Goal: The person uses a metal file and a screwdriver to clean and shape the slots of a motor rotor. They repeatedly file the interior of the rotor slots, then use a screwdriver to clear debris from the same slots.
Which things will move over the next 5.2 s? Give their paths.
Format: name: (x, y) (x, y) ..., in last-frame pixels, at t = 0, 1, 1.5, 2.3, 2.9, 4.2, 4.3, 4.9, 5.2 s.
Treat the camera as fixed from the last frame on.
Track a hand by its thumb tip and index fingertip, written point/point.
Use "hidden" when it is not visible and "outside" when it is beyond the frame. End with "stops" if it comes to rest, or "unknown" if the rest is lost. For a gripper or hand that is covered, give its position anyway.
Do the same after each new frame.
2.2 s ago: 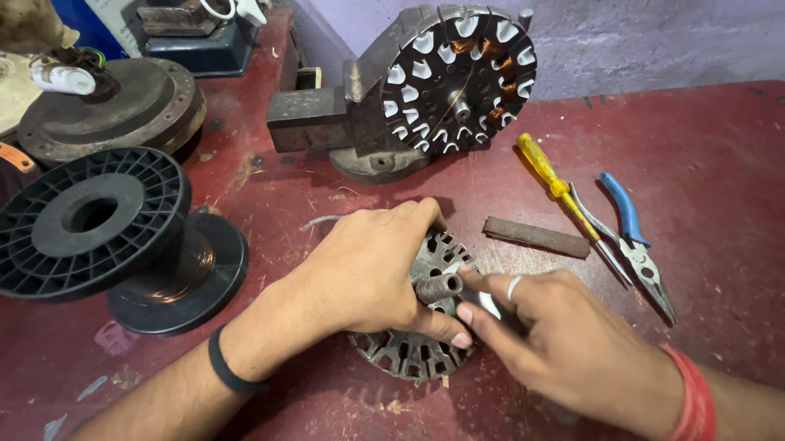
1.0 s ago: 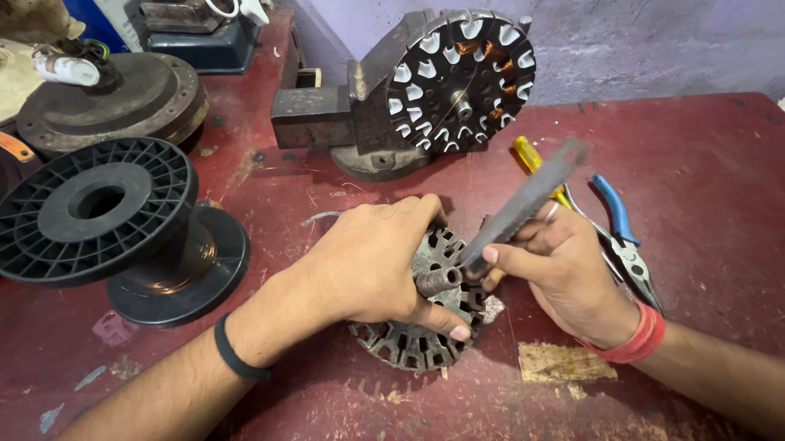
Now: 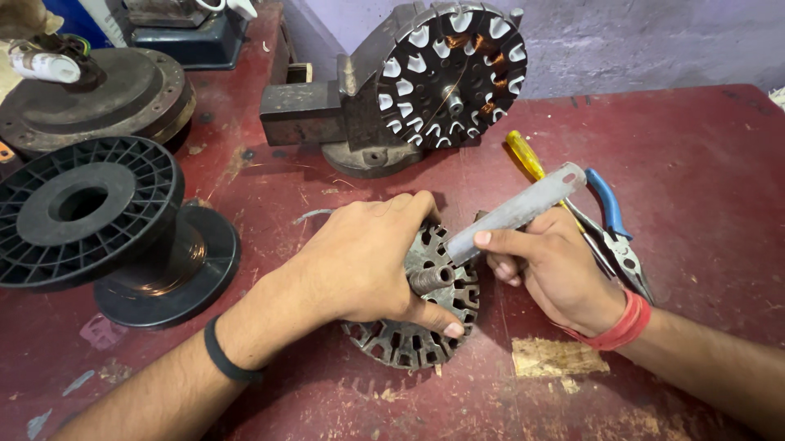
flat grey metal file blade: (515, 213) (509, 220) (500, 235) (502, 232) (497, 360) (488, 356) (501, 370) stops
right hand: (487, 237)/(480, 245) (478, 247)/(475, 256) (472, 265)/(471, 273) (463, 272)/(451, 268) (464, 322)/(448, 291) (478, 344)/(441, 283) (473, 343)/(441, 285) (470, 339)/(441, 283) (473, 336)/(443, 283)

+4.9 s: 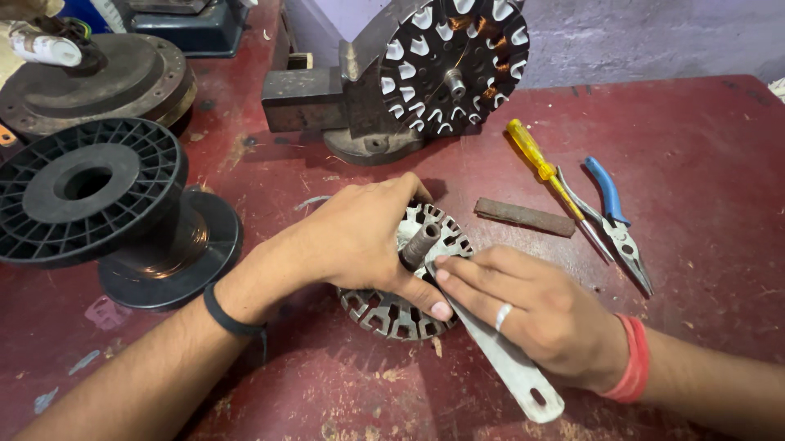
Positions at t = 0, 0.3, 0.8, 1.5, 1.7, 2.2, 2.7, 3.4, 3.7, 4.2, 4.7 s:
flat grey metal file blade: (497, 345) (498, 343) (492, 334) (491, 349) (502, 329) (510, 331) (506, 342) (505, 345) (501, 340) (493, 344) (483, 328)

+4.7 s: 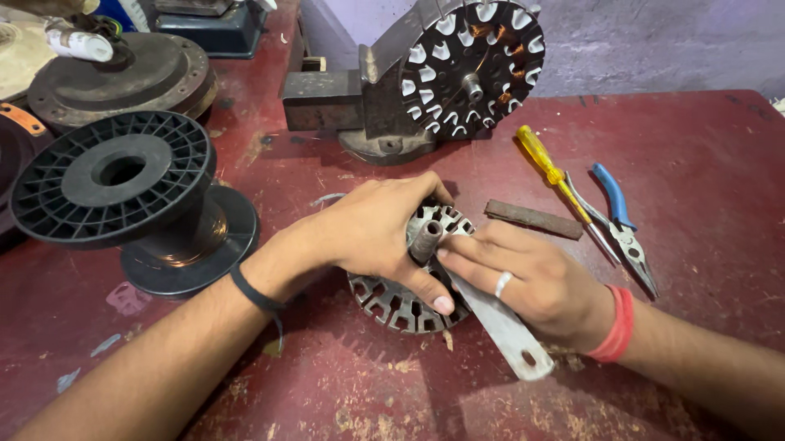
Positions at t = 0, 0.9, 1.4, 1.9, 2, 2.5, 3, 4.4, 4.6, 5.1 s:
flat grey metal file blade: (497, 317) (500, 314) (572, 207) (569, 183) (544, 202) (584, 247) (591, 227) (534, 290) (517, 301) (520, 299)
left hand: (441, 311)/(442, 202) (441, 307)/(437, 201) (443, 304)/(440, 206) (481, 228)/(478, 173) (479, 215)/(482, 172) (448, 173)/(453, 167) (379, 115)/(386, 142) (450, 291)/(436, 204) stops
right hand: (480, 301)/(452, 253) (479, 301)/(452, 250) (519, 209)/(496, 201) (544, 182)/(508, 180) (525, 210)/(504, 183) (519, 225)/(516, 195) (529, 218)/(521, 192) (492, 284)/(476, 245) (492, 277)/(469, 243) (481, 274)/(466, 247)

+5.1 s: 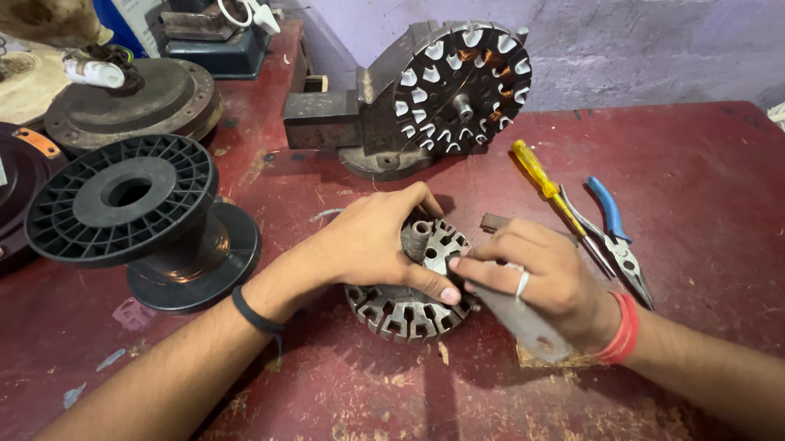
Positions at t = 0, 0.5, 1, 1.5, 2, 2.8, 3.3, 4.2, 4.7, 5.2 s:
flat grey metal file blade: (512, 311) (506, 305) (510, 301) (517, 318) (502, 341) (504, 337) (509, 320) (486, 346) stops
left hand: (450, 303)/(432, 214) (450, 304)/(432, 214) (450, 305)/(434, 214) (449, 308)/(434, 215) (455, 312)/(432, 216) (450, 328)/(441, 227) stops
right hand: (474, 287)/(459, 260) (475, 279)/(458, 252) (480, 282)/(465, 252) (487, 300)/(472, 257) (486, 313)/(460, 268) (468, 301)/(461, 267) (469, 295)/(460, 261) (471, 307)/(457, 271) stops

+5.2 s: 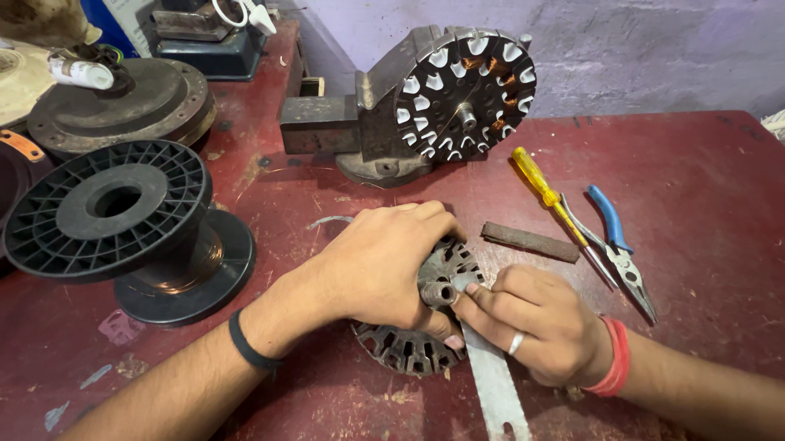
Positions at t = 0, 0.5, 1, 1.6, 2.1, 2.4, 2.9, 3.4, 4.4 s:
flat grey metal file blade: (491, 367) (499, 349) (500, 340) (505, 345) (520, 197) (516, 198) (507, 200) (512, 199) (518, 198)
left hand: (454, 347)/(451, 244) (457, 350)/(453, 239) (459, 349)/(453, 241) (457, 348)/(450, 239) (459, 328)/(443, 221) (457, 331)/(448, 234) (459, 341)/(459, 233) (454, 341)/(455, 239) (460, 340)/(452, 239)
right hand: (479, 329)/(463, 288) (473, 314)/(470, 279) (477, 317)/(466, 274) (467, 304)/(462, 280) (508, 214)/(493, 212) (489, 231)/(481, 223) (479, 236)/(480, 252) stops

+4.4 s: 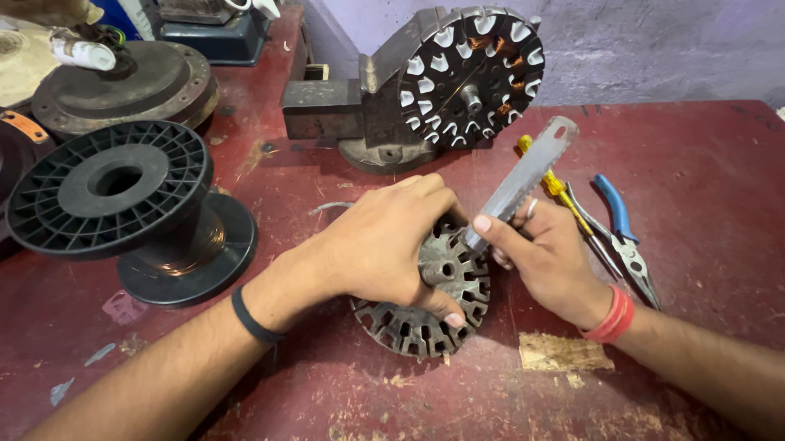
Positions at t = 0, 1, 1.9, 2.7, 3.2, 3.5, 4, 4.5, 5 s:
flat grey metal file blade: (519, 185) (518, 184) (507, 200) (515, 193) (506, 204) (503, 204) (502, 220) stops
left hand: (457, 325)/(451, 225) (458, 322)/(450, 223) (458, 326)/(450, 222) (457, 325)/(449, 223) (458, 327)/(450, 227) (458, 327)/(450, 227) (456, 328)/(448, 226) (473, 244)/(460, 225) (475, 226)/(452, 230)
right hand: (482, 228)/(479, 237) (482, 226)/(479, 237) (476, 241)/(471, 247) (481, 233)/(475, 241) (468, 248)/(465, 253) (467, 254)/(467, 261) (464, 265)/(465, 275) (464, 273)/(463, 270) (467, 274)/(462, 275)

